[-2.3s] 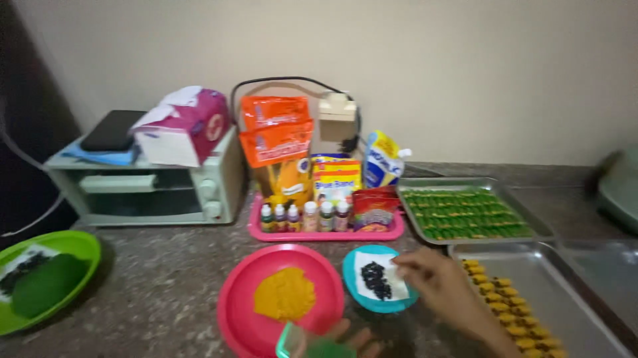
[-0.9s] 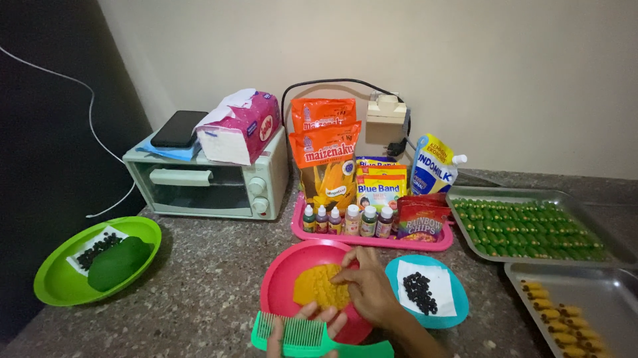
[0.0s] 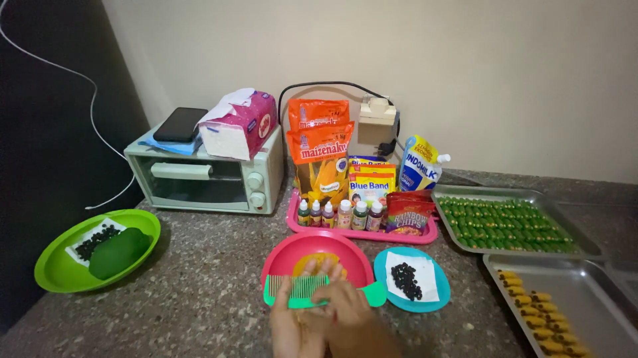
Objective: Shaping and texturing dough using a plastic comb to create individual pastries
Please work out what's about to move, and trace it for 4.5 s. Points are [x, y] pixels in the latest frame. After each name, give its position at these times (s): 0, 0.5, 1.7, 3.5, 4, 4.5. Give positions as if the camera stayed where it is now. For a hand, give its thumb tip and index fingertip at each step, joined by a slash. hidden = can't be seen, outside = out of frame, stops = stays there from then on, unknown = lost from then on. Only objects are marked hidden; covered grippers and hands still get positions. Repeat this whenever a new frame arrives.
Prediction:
green plastic comb: [321, 292] [278, 286] [280, 287] [316, 278] stops
small yellow dough piece: hidden [261, 314] [265, 314] hidden hidden [340, 325]
left hand: [287, 276]/[313, 264] [235, 282]/[260, 259] [242, 284]/[262, 261] [300, 264]/[331, 232] [298, 265]/[331, 226] [303, 275]/[311, 239]
right hand: [313, 315]/[315, 306] [359, 252]/[352, 240] [360, 273]/[347, 275] [331, 273]/[326, 227] [325, 267]/[334, 224] [342, 262]/[343, 220]

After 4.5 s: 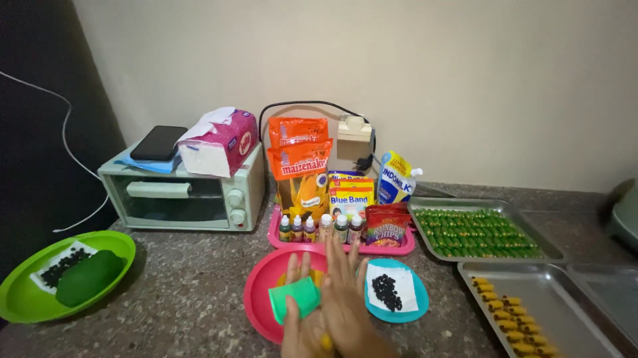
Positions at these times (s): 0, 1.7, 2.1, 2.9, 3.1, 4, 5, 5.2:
green plastic comb: [305, 296] [336, 302] [337, 309] [350, 337] [353, 341] [356, 355] hidden hidden
small yellow dough piece: [326, 342] [346, 346] [338, 321] [344, 325] [349, 327] [353, 344] [356, 334] [356, 339]
left hand: [288, 293]/[295, 256] [295, 301]/[319, 266] [308, 300]/[337, 270] unknown
right hand: [327, 278]/[326, 236] [376, 294]/[372, 299] [347, 318]/[334, 298] [340, 258]/[337, 234] [341, 249]/[336, 233] [405, 303]/[400, 299] [371, 329]/[365, 325] [369, 340]/[362, 332]

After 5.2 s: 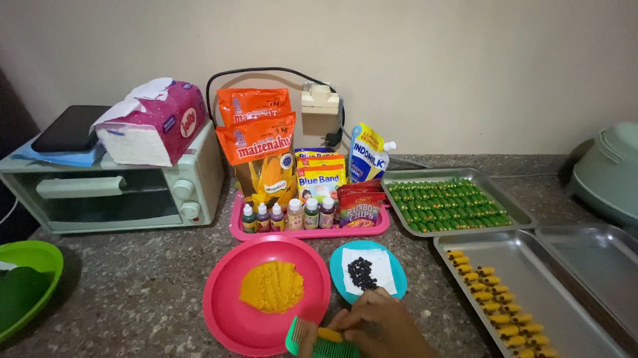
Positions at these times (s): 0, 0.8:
right hand: [344, 334]/[336, 327] [346, 327]/[358, 330]

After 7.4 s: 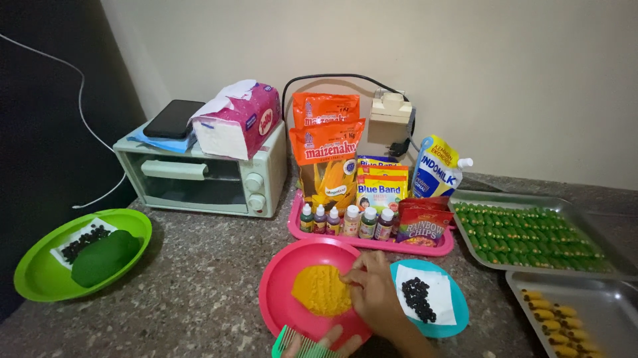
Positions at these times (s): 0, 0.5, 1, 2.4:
green plastic comb: [312, 350] [309, 349] hidden [285, 294]
right hand: [352, 283]/[342, 281] [354, 291]/[345, 301] [344, 303]/[347, 302] [351, 302]/[352, 299]

